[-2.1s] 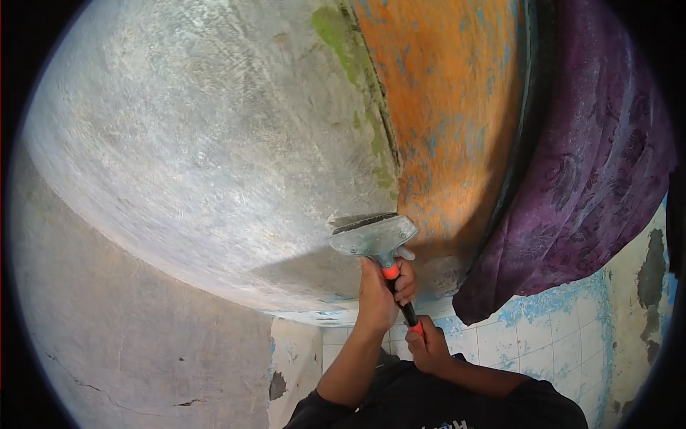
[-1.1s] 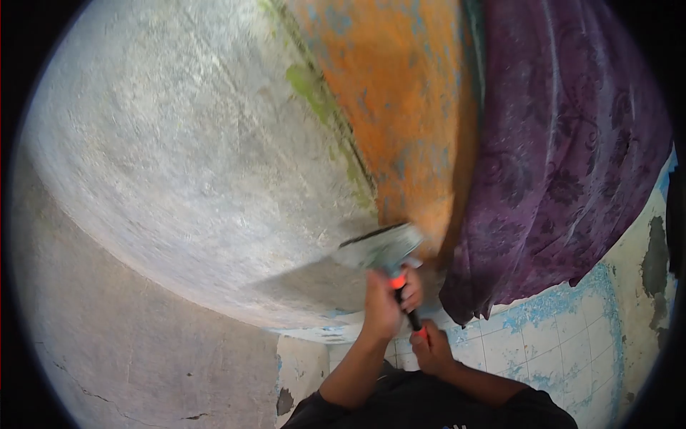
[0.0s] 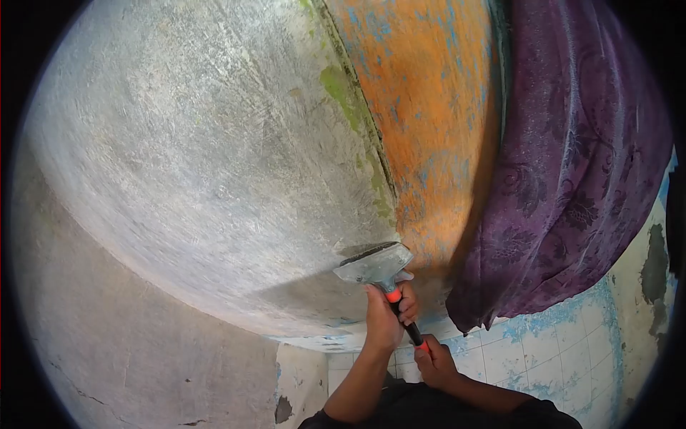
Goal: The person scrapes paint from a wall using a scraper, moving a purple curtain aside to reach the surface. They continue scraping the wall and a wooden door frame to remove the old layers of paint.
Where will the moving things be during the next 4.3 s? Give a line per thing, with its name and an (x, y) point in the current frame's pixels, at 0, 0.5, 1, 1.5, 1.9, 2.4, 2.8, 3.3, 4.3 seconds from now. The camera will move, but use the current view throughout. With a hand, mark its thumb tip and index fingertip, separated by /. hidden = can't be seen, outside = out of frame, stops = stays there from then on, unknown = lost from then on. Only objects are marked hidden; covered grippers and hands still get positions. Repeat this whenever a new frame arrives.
metal scraper with orange and black handle: (393, 297) (394, 291) (390, 293) (391, 293) (392, 291) (335, 294) (300, 264) (272, 254) (278, 251)
left hand: (360, 279)/(408, 275) (360, 277)/(409, 275) (353, 277)/(408, 275) (357, 276)/(409, 272) (357, 278)/(409, 277) (289, 279)/(337, 276) (248, 243)/(291, 246) (227, 229)/(254, 228) (210, 227)/(254, 224)
right hand: (415, 351)/(415, 344) (416, 348)/(417, 341) (413, 355)/(411, 348) (413, 352)/(411, 345) (411, 351)/(411, 346) (374, 365)/(382, 344) (342, 359)/(356, 339) (305, 369)/(325, 347) (321, 364)/(337, 334)

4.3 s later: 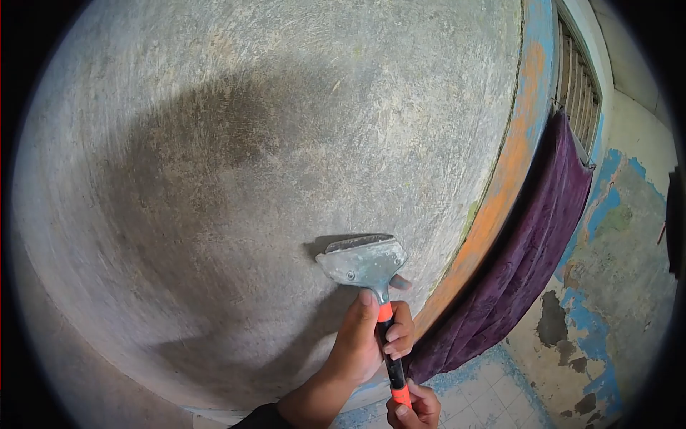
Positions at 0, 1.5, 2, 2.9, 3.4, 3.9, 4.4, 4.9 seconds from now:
metal scraper with orange and black handle: (385, 314) (429, 316) (431, 316) (461, 312) (462, 302) stops
left hand: (360, 287)/(407, 288) (435, 298)/(447, 331) (435, 303)/(454, 328) (470, 298)/(476, 284) (475, 283)/(479, 276) (477, 278)/(478, 289) (472, 283)/(476, 283) (474, 280)/(478, 274)
right hand: (397, 410)/(406, 380) (439, 383)/(439, 363) (452, 377)/(447, 357) (482, 359)/(470, 366) (475, 352)/(472, 382) (473, 359)/(457, 378) (474, 362)/(458, 381) (469, 364)/(450, 383)

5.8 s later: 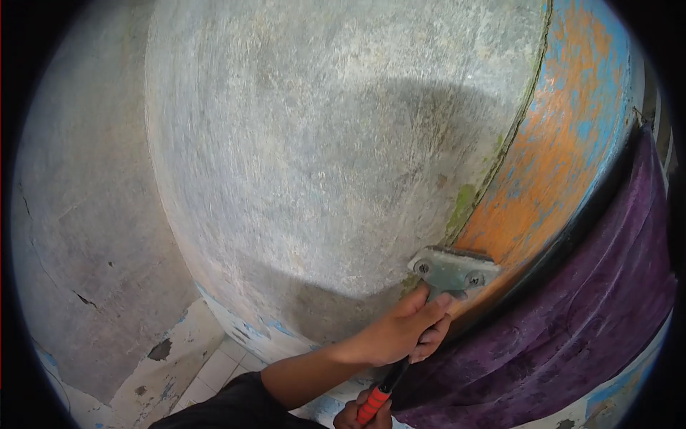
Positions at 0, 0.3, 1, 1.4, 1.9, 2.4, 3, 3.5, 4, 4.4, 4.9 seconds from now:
metal scraper with orange and black handle: (430, 320) (440, 312) (451, 304) (456, 301) (455, 298) (467, 292) (464, 295) (466, 293) (416, 328) (437, 319) (435, 318)
left hand: (445, 295)/(458, 302) (457, 287)/(474, 291) (470, 277)/(482, 285) (477, 273)/(486, 282) (476, 272)/(491, 274) (489, 254)/(505, 264) (486, 254)/(504, 265) (490, 253)/(499, 271) (440, 302)/(450, 309) (460, 287)/(472, 295) (456, 293)/(473, 290)
right hand: (392, 401)/(356, 398) (397, 398)/(359, 394) (405, 395)/(366, 390) (408, 394)/(369, 390) (409, 393)/(368, 390) (418, 388)/(376, 381) (412, 392)/(372, 383) (405, 389)/(377, 377) (378, 399)/(346, 388) (390, 407)/(360, 385) (389, 404)/(364, 382)

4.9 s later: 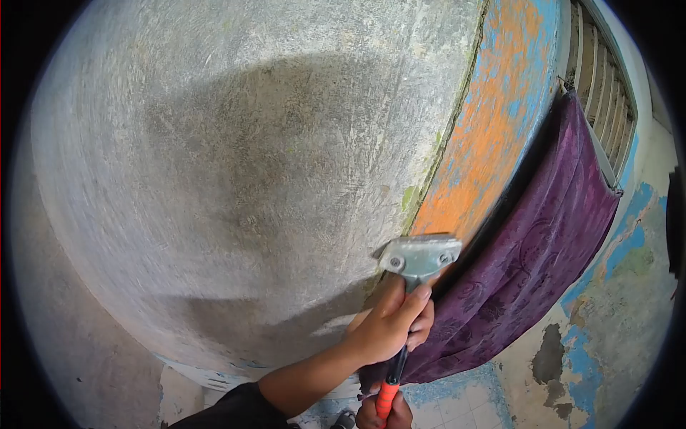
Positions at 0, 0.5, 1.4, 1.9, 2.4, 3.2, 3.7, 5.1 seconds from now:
metal scraper with orange and black handle: (409, 310) (410, 300) (422, 279) (431, 284) (428, 271) (412, 302) (423, 289) (461, 292)
left hand: (427, 287)/(436, 275) (425, 277)/(437, 270) (440, 252)/(450, 250) (450, 259)/(457, 257) (445, 247)/(456, 233) (434, 278)/(436, 278) (444, 254)/(458, 243) (482, 205)/(473, 203)
right hand: (404, 393)/(371, 386) (405, 390)/(370, 380) (414, 377)/(379, 366) (422, 376)/(386, 377) (421, 371)/(388, 362) (409, 385)/(371, 380) (417, 377)/(378, 373) (459, 376)/(431, 377)

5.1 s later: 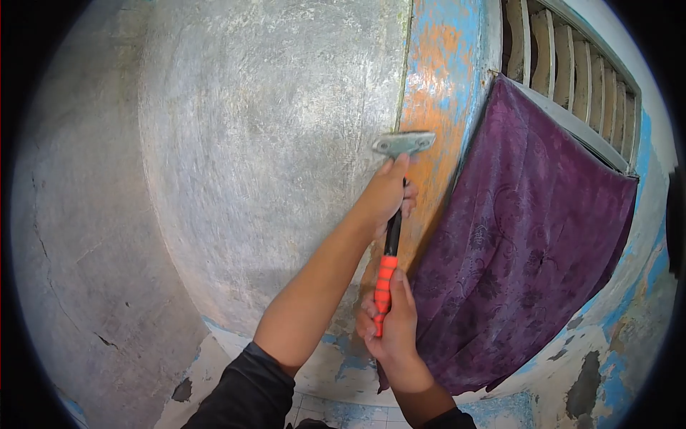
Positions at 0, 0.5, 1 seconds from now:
left hand: (405, 155)/(416, 163) (405, 172)/(416, 181) (407, 165)/(420, 172)
right hand: (402, 272)/(383, 271) (396, 287)/(379, 282) (395, 279)/(378, 271)

